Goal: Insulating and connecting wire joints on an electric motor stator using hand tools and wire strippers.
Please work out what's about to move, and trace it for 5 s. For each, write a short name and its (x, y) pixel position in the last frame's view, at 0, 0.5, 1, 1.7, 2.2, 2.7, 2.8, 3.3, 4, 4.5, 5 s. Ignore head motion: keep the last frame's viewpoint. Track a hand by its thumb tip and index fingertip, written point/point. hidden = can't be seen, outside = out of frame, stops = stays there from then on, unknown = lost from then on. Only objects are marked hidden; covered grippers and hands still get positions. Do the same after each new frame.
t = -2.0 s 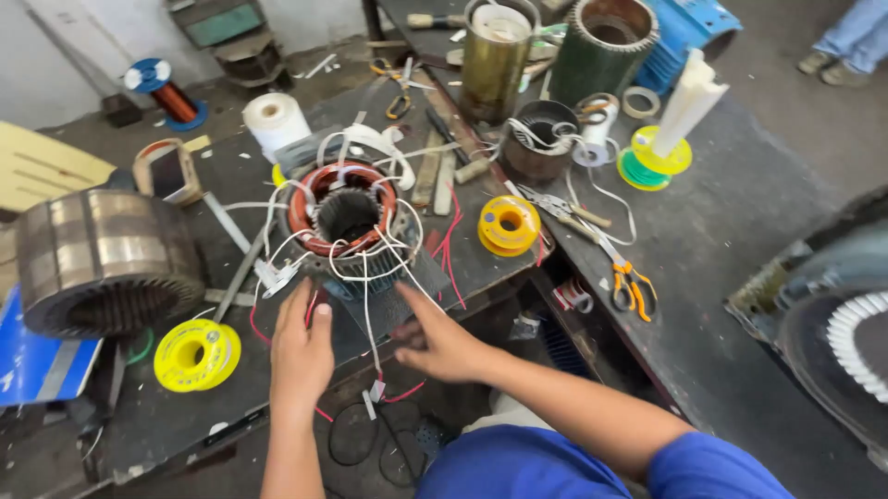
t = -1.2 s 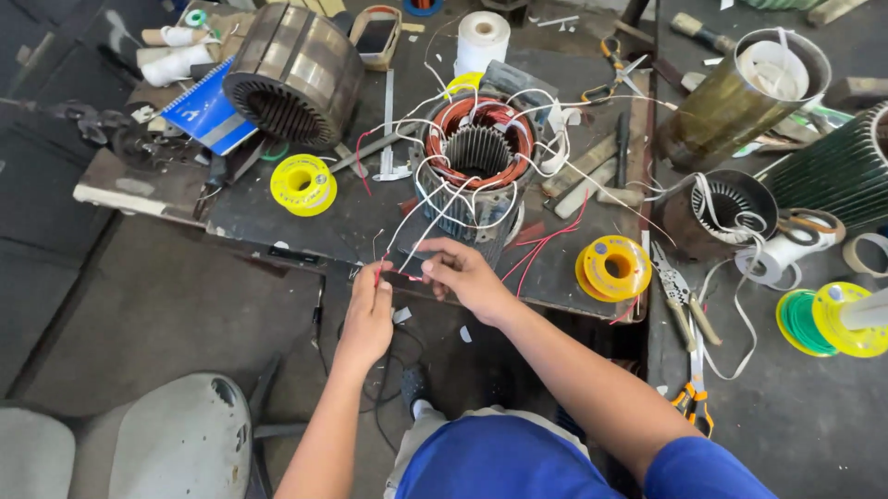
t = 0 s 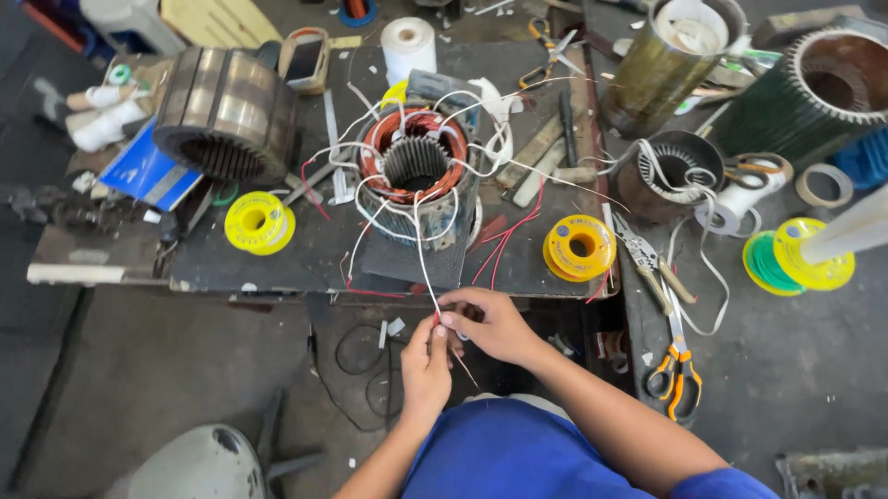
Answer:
short red insulated wire: (437, 322) (383, 336) (252, 405) (275, 469) (270, 473) (287, 485) (286, 488) (283, 443) (295, 455) (323, 377) (264, 428)
white-sleeved stator lead wire: (425, 270) (349, 334) (262, 372) (259, 341) (245, 357) (282, 352) (283, 346) (262, 350) (258, 340) (231, 364) (268, 331)
left hand: (440, 328)/(452, 316) (383, 344)/(394, 336) (326, 343)/(330, 323) (332, 359)/(329, 354) (330, 362)/(333, 361) (335, 349)/(341, 348) (336, 349)/(346, 346) (334, 343)/(339, 341) (334, 343)/(342, 341) (334, 342)/(337, 343) (339, 352)/(342, 334)
right hand: (443, 316)/(438, 308) (400, 314)/(381, 311) (345, 316)/(347, 315) (351, 335)/(337, 338) (337, 329)/(322, 331) (352, 327)/(338, 321) (351, 328)/(343, 324) (355, 323)/(352, 320) (334, 323)/(347, 320) (338, 339)/(331, 334) (356, 319)/(377, 325)

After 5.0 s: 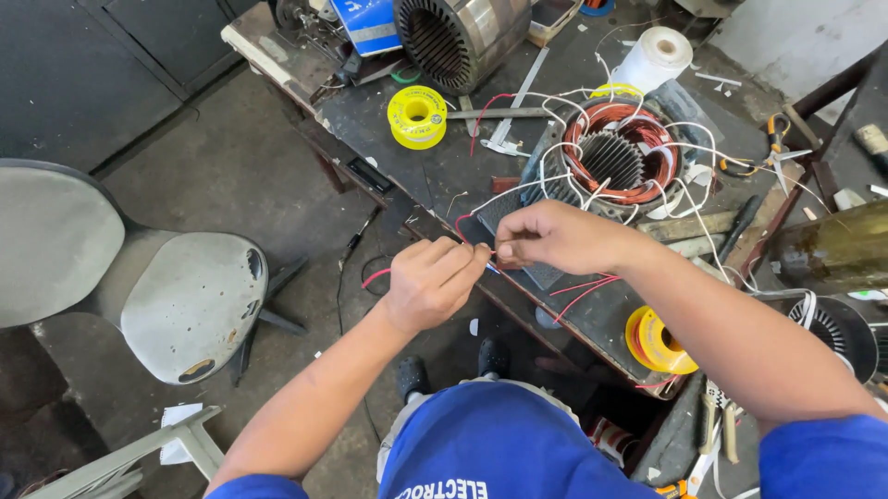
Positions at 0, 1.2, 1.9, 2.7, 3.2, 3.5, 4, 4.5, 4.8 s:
short red insulated wire: (379, 274) (373, 278) (457, 259) (378, 275) (376, 291) (375, 272) (368, 299) stops
white-sleeved stator lead wire: (588, 201) (577, 206) (592, 195) (585, 204) (583, 202) (577, 216) (584, 206) (576, 217) (577, 213)
left hand: (477, 263)/(486, 251) (481, 262)/(484, 251) (488, 252)/(495, 257) (490, 256)/(491, 260) (491, 254)/(494, 254) (490, 259)/(492, 256) (484, 263)/(486, 257) (482, 269)/(483, 269) (481, 261)/(485, 269)
right hand: (501, 248)/(512, 266) (494, 246)/(495, 245) (526, 247)/(515, 246) (515, 249)/(516, 267) (509, 247)/(517, 245) (501, 251)/(514, 258) (513, 255)/(515, 250) (500, 259)/(501, 258) (507, 258)/(508, 257)

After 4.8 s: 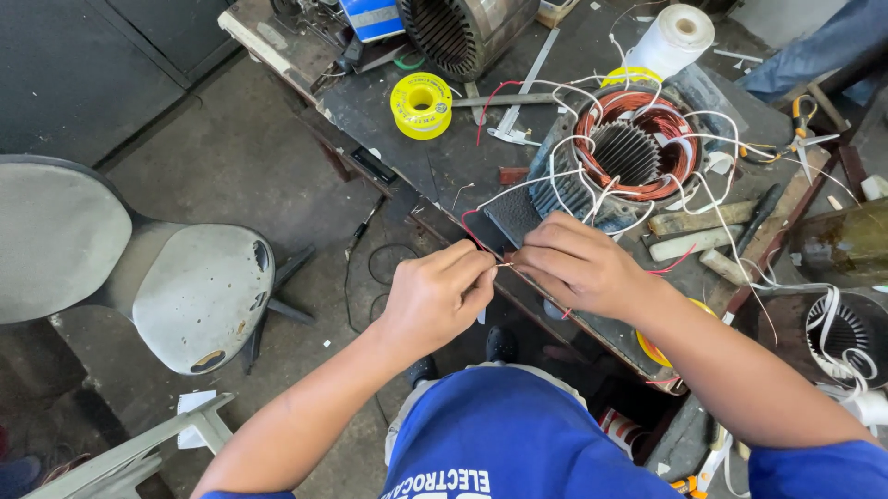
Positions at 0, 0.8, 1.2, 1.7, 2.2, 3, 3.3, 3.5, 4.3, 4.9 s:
short red insulated wire: (370, 310) (381, 297) (388, 333) (395, 370) (371, 331) (499, 314) (463, 347) (447, 339) (443, 357) (501, 312)
white-sleeved stator lead wire: (591, 215) (585, 228) (591, 216) (573, 234) (580, 250) (585, 243) (582, 246) (585, 244) (579, 250) (576, 241)
left hand: (489, 264)/(493, 272) (505, 284)/(505, 285) (501, 279)/(503, 278) (498, 300)/(506, 297) (501, 303)/(510, 309) (486, 325)/(486, 318) (476, 319)/(476, 315) (466, 335)/(466, 330) (483, 256)/(475, 268) (489, 314)/(501, 311)
right hand: (516, 262)/(517, 260) (513, 272)/(520, 282) (533, 270)/(520, 257) (516, 299)/(522, 300) (519, 306)/(518, 305) (525, 308)/(527, 304) (518, 312)/(516, 309) (524, 310)/(522, 304) (516, 315)/(518, 312) (513, 304)/(514, 303)

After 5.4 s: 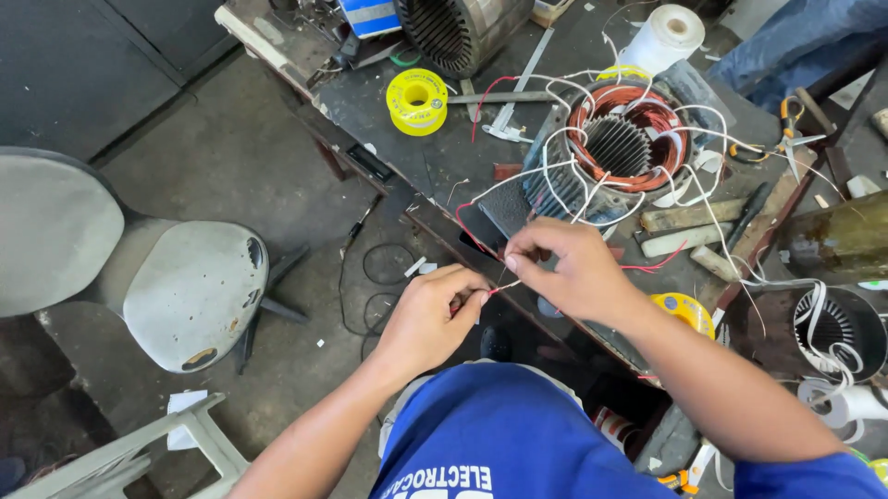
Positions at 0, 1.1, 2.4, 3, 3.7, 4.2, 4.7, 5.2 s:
short red insulated wire: (490, 292) (493, 287) (461, 298) (458, 300) (454, 302) (462, 304) (455, 301) hidden
white-sleeved stator lead wire: (577, 216) (530, 269) (583, 197) (551, 239) (510, 266) (544, 241) (541, 233) (506, 250)
left hand: (482, 293)/(492, 293) (495, 288)/(501, 289) (485, 280)/(495, 287) (496, 297)/(508, 300) (484, 290)/(489, 279) (488, 293)/(497, 286) (483, 290)/(491, 285) (476, 269)/(487, 270)
right hand: (509, 260)/(509, 260) (514, 288)/(500, 269) (495, 274)/(492, 273) (494, 284)/(491, 283) (518, 263)/(500, 254) (513, 303)/(508, 302) (478, 269)/(480, 256) (511, 230)/(493, 227)

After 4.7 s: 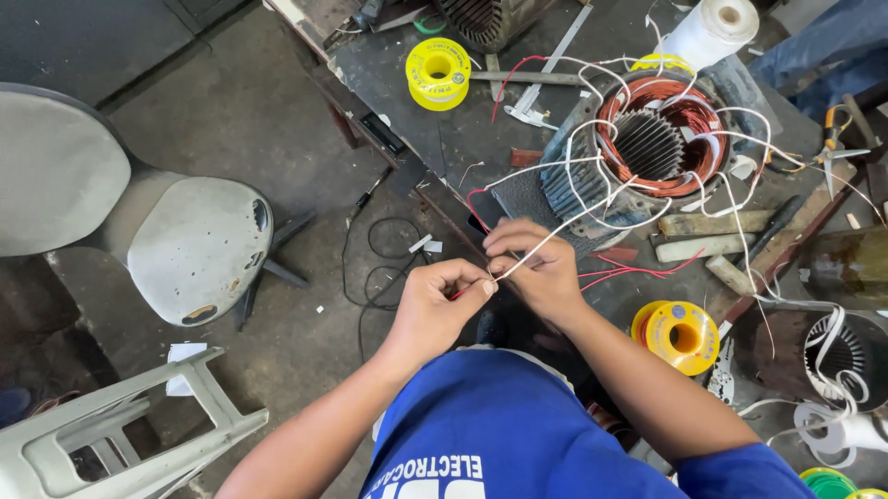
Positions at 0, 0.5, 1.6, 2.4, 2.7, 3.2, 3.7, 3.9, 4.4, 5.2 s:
short red insulated wire: (457, 294) hidden hidden (382, 310) (388, 310) (387, 305) (386, 300) (382, 304) (396, 309) (378, 304)
white-sleeved stator lead wire: (555, 233) (516, 247) (557, 229) (496, 259) (553, 231) (552, 231) (519, 274) (616, 200) (562, 232) (501, 271)
left hand: (487, 285)/(496, 282) (482, 264)/(493, 265) (481, 277)/(491, 287) (478, 271)/(487, 268) (479, 275)/(489, 273) (485, 281)/(495, 283) (490, 287)/(501, 288) (485, 283)/(495, 286) (490, 289)/(500, 292) (483, 282)/(492, 283)
right hand: (484, 264)/(488, 249) (524, 231)/(505, 225) (490, 266)/(486, 264) (478, 246)/(484, 244) (513, 290)/(511, 292) (477, 260)/(474, 256) (503, 257)/(477, 254) (503, 271)/(504, 279) (495, 264)/(490, 265) (487, 263)/(495, 264)

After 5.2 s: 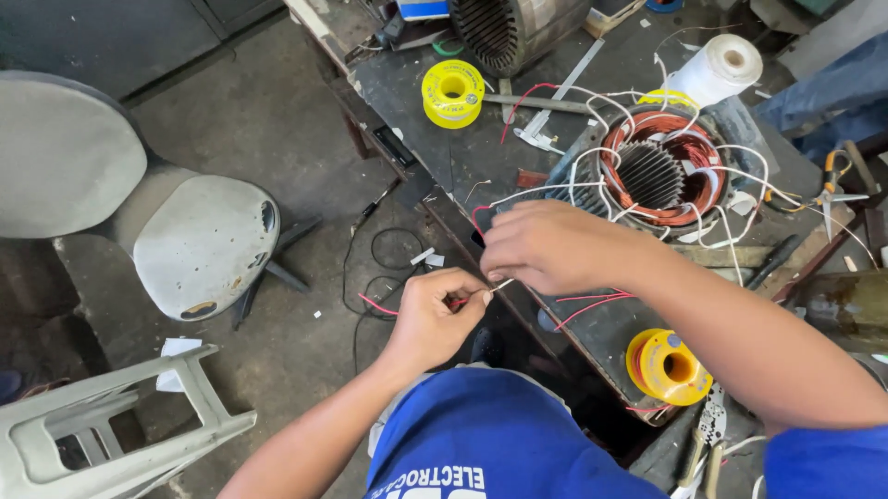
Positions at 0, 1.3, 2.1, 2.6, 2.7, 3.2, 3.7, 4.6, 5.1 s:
short red insulated wire: (382, 308) (389, 296) (388, 300) (393, 299) (390, 300) (398, 309) (394, 306) (403, 318) hidden
white-sleeved stator lead wire: (504, 284) (503, 279) (554, 250) (525, 284) (522, 280) (564, 257) (564, 260) (581, 259) (568, 262)
left hand: (485, 294)/(494, 296) (486, 287)/(494, 290) (485, 288)/(495, 291) (492, 297)/(501, 303) (489, 294)/(497, 297) (493, 298)/(502, 300) (496, 303)/(504, 307) (503, 302)/(511, 306) (508, 315)/(517, 317)
right hand: (490, 275)/(498, 276) (489, 266)/(498, 264) (491, 252)/(491, 254) (507, 279)/(501, 287) (497, 268)/(500, 275) (508, 308)/(505, 310) (556, 294)/(552, 295) (528, 320)/(519, 310) (513, 305)/(515, 303)

